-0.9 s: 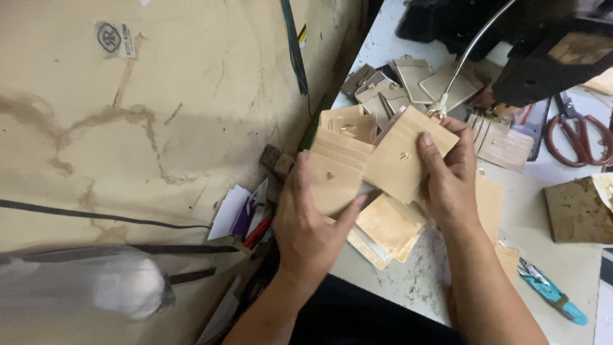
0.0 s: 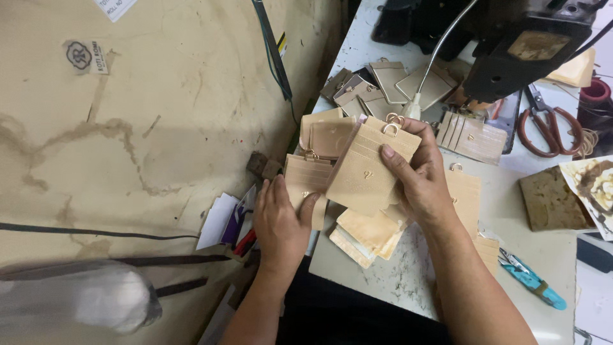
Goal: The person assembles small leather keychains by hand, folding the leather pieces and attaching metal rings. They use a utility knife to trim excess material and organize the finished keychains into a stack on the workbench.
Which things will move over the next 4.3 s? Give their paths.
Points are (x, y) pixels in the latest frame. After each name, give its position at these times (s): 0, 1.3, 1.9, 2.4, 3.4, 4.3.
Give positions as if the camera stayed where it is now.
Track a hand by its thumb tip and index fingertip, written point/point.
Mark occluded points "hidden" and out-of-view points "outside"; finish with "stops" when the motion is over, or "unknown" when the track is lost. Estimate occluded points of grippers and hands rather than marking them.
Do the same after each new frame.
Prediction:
stack of beige leather card holders with rings: (379, 168) (382, 170) (382, 173) (388, 163) (383, 169) (391, 161)
beige leather card holder with ring: (306, 187) (356, 179) (371, 174) (381, 163) hidden hidden
beige leather card holder with ring: hidden (285, 184) (305, 187) (305, 175) (374, 173) (382, 164)
beige leather card holder with ring: hidden hidden hidden (299, 221) (299, 221) (309, 189)
left hand: (319, 202)/(282, 181) (327, 179)/(330, 175) (307, 192)/(280, 176) (275, 183)/(282, 174) (308, 187)/(301, 164) (315, 195)/(287, 178)
right hand: (387, 151)/(398, 128) (398, 145)/(395, 131) (388, 149)/(398, 128) (405, 142)/(418, 124) (399, 144)/(411, 125) (412, 138)/(427, 120)

